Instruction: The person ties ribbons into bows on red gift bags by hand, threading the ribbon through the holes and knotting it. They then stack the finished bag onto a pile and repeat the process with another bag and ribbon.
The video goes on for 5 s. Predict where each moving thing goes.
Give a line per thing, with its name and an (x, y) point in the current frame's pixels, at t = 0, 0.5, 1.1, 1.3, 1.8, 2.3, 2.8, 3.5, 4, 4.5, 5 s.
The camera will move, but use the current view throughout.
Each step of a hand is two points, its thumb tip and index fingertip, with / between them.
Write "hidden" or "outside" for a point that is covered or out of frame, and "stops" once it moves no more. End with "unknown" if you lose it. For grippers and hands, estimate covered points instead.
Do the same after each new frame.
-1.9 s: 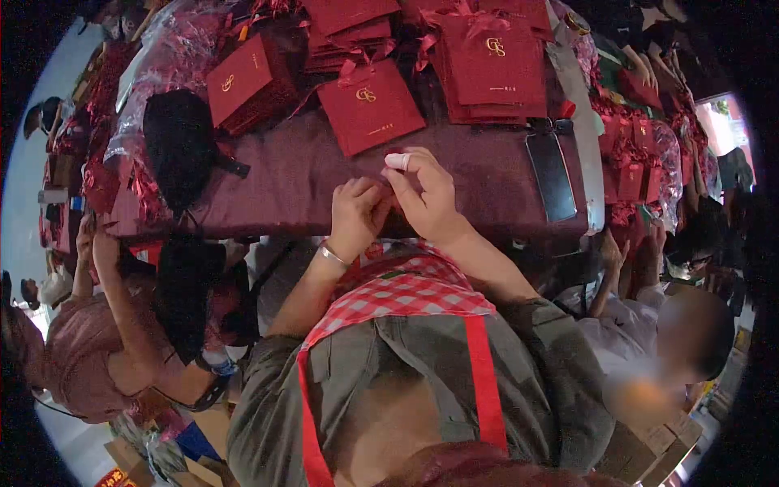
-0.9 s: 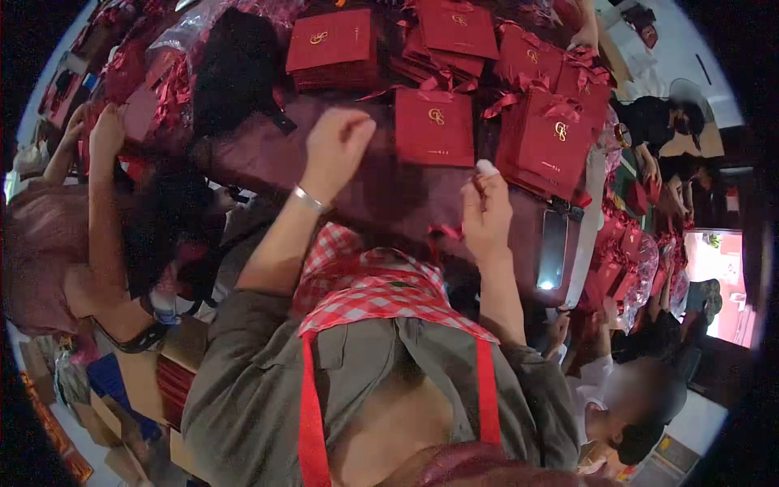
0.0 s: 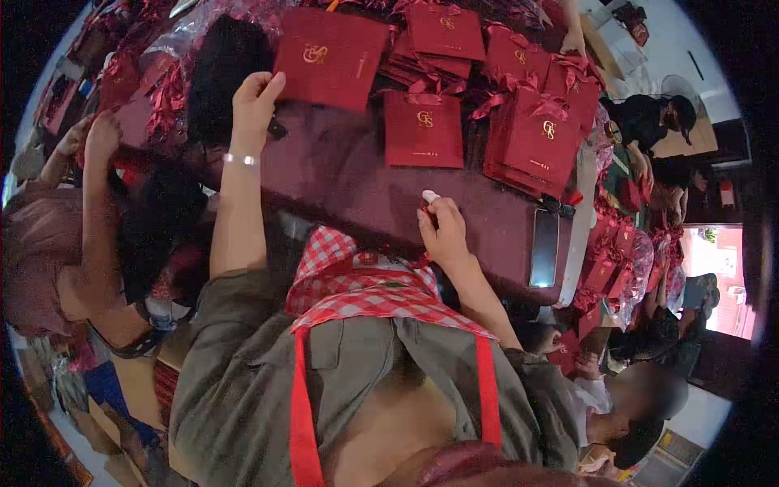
red gift bag with gold logo: (329, 58) (400, 166) (409, 192) (402, 183) (403, 200) (405, 205) (402, 207) (398, 214) (394, 218) (396, 213) (400, 219)
red satin ribbon: (426, 257) (427, 253) (432, 252) (450, 230) (438, 244) (442, 247) (432, 242) (425, 257) (425, 261) (409, 228) (393, 197)
left hand: (283, 77)/(280, 82) (342, 169)/(341, 168) (353, 180)/(345, 177) (351, 180)/(345, 176) (365, 190)/(362, 174) (385, 184)/(388, 171) (382, 181)/(382, 170) (380, 183)/(385, 166) (381, 182)/(379, 164) (375, 176)/(380, 161) (376, 170)/(381, 165)
right hand: (422, 214)/(428, 197) (427, 213)/(431, 195) (451, 206)/(458, 186) (474, 194)/(471, 183) (441, 183)/(450, 177) (438, 185)/(448, 180) (425, 181)/(432, 162) (399, 174)/(399, 168) (394, 174)/(394, 169) (392, 170)/(395, 167) (398, 186)/(399, 167)

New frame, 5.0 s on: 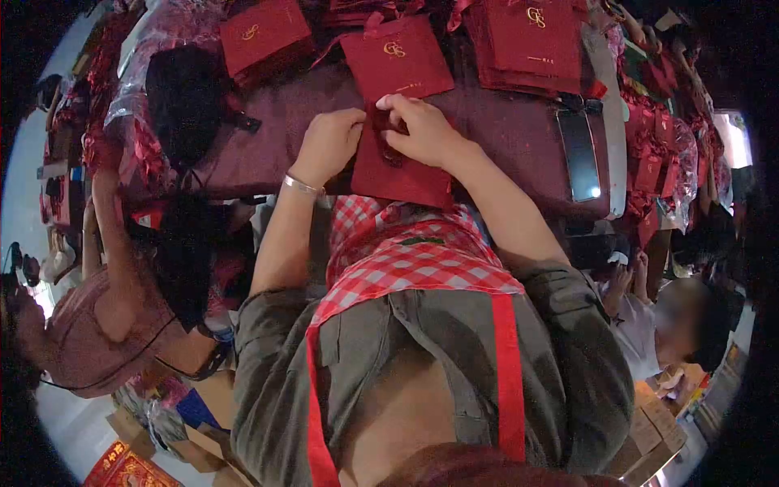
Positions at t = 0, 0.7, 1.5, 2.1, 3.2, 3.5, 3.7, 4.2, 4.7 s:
red gift bag with gold logo: (404, 164) (396, 162) (389, 161) (394, 150) (391, 153) (390, 142) (390, 142) (396, 148) (389, 157)
red satin ribbon: (387, 144) (386, 122) (385, 123) (395, 137) (384, 171) (390, 128) (388, 125) (384, 123) (376, 126)
left hand: (358, 123)/(363, 115) (319, 115)/(318, 106) (410, 125)/(411, 121) (414, 170)/(425, 164) (356, 186)/(359, 177) (363, 179)/(363, 174) (365, 180)/(363, 173) (355, 156)/(350, 133) (360, 174)/(363, 166)
right hand: (387, 131)/(382, 110) (391, 130)/(384, 109) (385, 108)/(382, 98) (381, 95)/(377, 99) (387, 153)/(397, 143) (379, 182)/(377, 159) (381, 186)/(381, 175) (392, 170)/(389, 160) (392, 165)/(390, 156)

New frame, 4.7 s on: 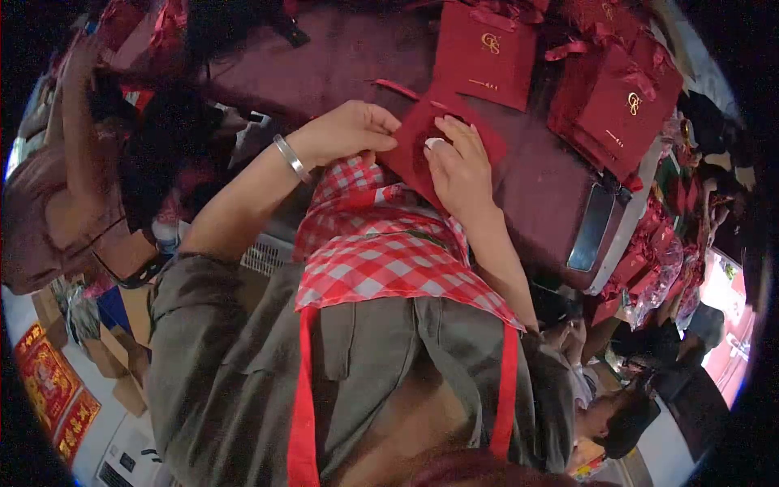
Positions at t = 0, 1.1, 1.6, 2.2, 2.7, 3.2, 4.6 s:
red gift bag with gold logo: (433, 144) (441, 144) (442, 149) (449, 140) (450, 138) stops
red satin ribbon: (436, 106) (437, 106) (433, 106) (434, 102) (439, 100) (423, 103) (417, 133)
left hand: (394, 145)/(400, 138) (395, 148)/(402, 142) (397, 152)/(404, 149) (395, 154)/(400, 150) (400, 153)/(408, 142) (391, 147)/(406, 136) (345, 124)/(344, 116)
right hand: (430, 153)/(433, 143) (421, 149)/(425, 143) (421, 150)/(427, 145) (418, 153)/(422, 146) (414, 152)/(419, 146) (423, 153)/(424, 143) (436, 158)/(472, 116)

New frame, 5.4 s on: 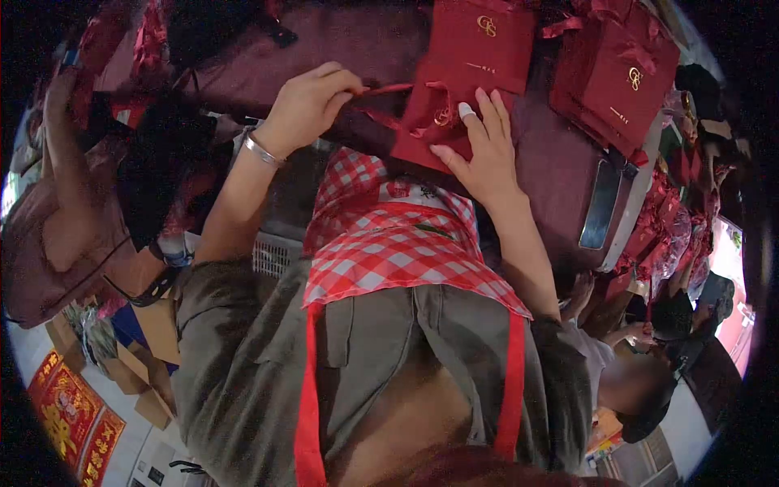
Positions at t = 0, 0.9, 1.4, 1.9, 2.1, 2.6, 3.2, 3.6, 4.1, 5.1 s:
red gift bag with gold logo: (448, 122) (451, 120) (446, 120) (488, 164) (470, 139) (469, 139) (467, 140) (471, 123) (472, 141) (466, 141)
red satin ribbon: (411, 119) (420, 123) (408, 107) (367, 137) (379, 98) stops
red satin ribbon: hidden hidden hidden hidden hidden hidden outside (433, 89) (522, 162) (522, 124)
left hand: (347, 92)/(355, 84) (361, 114)/(354, 102) (339, 91)/(329, 86) (330, 110)/(327, 114) (273, 72)/(270, 65) (162, 49)/(153, 51) outside (482, 163)/(473, 163) (433, 111)/(428, 97) (446, 109)/(450, 99)
right hand: (440, 147)/(465, 106) (437, 148)/(462, 109) (438, 175)/(455, 121) (521, 178)/(562, 146) (528, 148)/(564, 122) (493, 173)/(504, 153) (490, 168)/(501, 148) (475, 180)/(488, 157) (591, 176)/(596, 173) (476, 114)/(480, 110)

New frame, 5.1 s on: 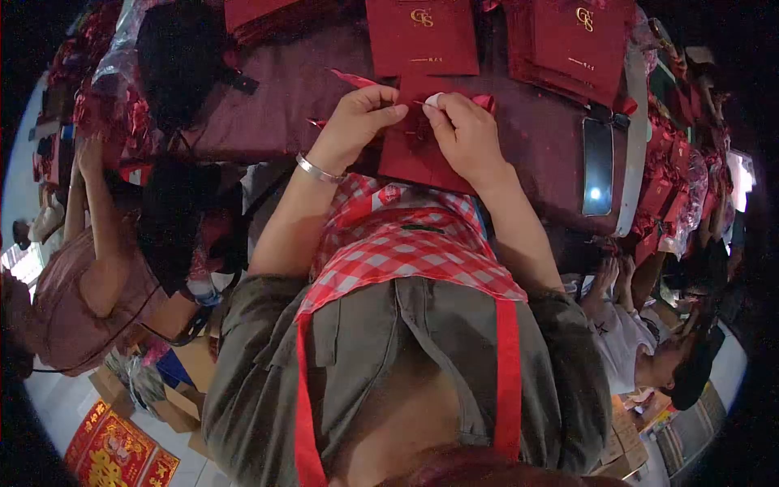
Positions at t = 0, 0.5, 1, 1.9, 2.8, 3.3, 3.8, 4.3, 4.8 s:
red satin ribbon: (480, 103) (473, 95) hidden hidden (413, 106) (410, 112) (404, 103) (429, 105) (434, 106)
left hand: (402, 112)/(404, 100) (404, 113)/(408, 103) (405, 114)/(401, 97) (400, 110)/(407, 96) (381, 112)/(383, 99) (388, 109)/(389, 98) (342, 88)/(339, 85) (338, 81)/(334, 75) (426, 112)/(434, 113)
right hand: (429, 108)/(433, 102) (421, 101)/(427, 96) (419, 106)/(419, 102) (411, 104)/(418, 101) (419, 112)/(422, 96) (420, 112)/(421, 105) (422, 112)/(422, 95) (465, 111)/(469, 91) (451, 122)/(457, 98)

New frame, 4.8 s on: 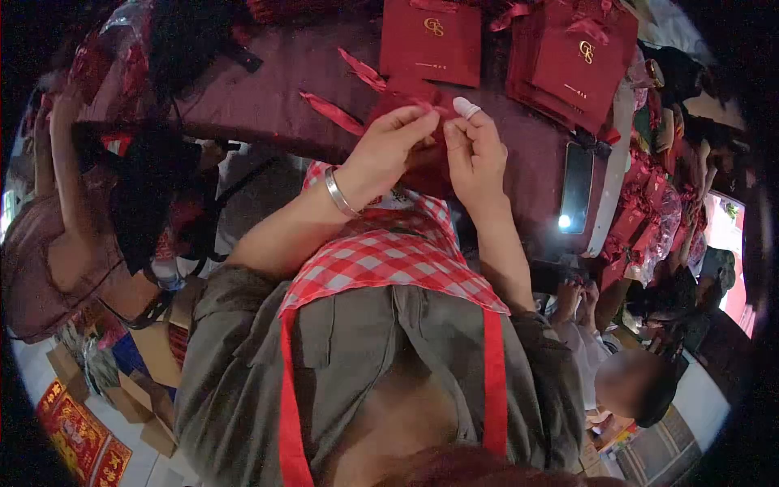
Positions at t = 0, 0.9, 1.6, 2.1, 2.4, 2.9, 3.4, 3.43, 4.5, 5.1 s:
red satin ribbon: (436, 110) (416, 133) (402, 157) (429, 108) (431, 111) (429, 103) (431, 108) (432, 108) (429, 98) (430, 96)
left hand: (427, 114)/(434, 116) (426, 136)/(446, 147) (370, 182)/(372, 190) (390, 176)/(386, 173) (386, 174)/(387, 170) (362, 145)/(366, 124) (374, 148)/(378, 139) (373, 149)/(377, 141) (376, 155)/(382, 149) (366, 149)/(378, 137)
right hand: (449, 126)/(458, 105) (430, 102)/(433, 89) (420, 113)/(429, 105) (397, 181)/(401, 140) (395, 188)/(396, 162) (404, 159)/(407, 151) (404, 152)/(408, 144) (404, 151)/(408, 144) (397, 158)/(399, 150) (398, 152)/(396, 143)

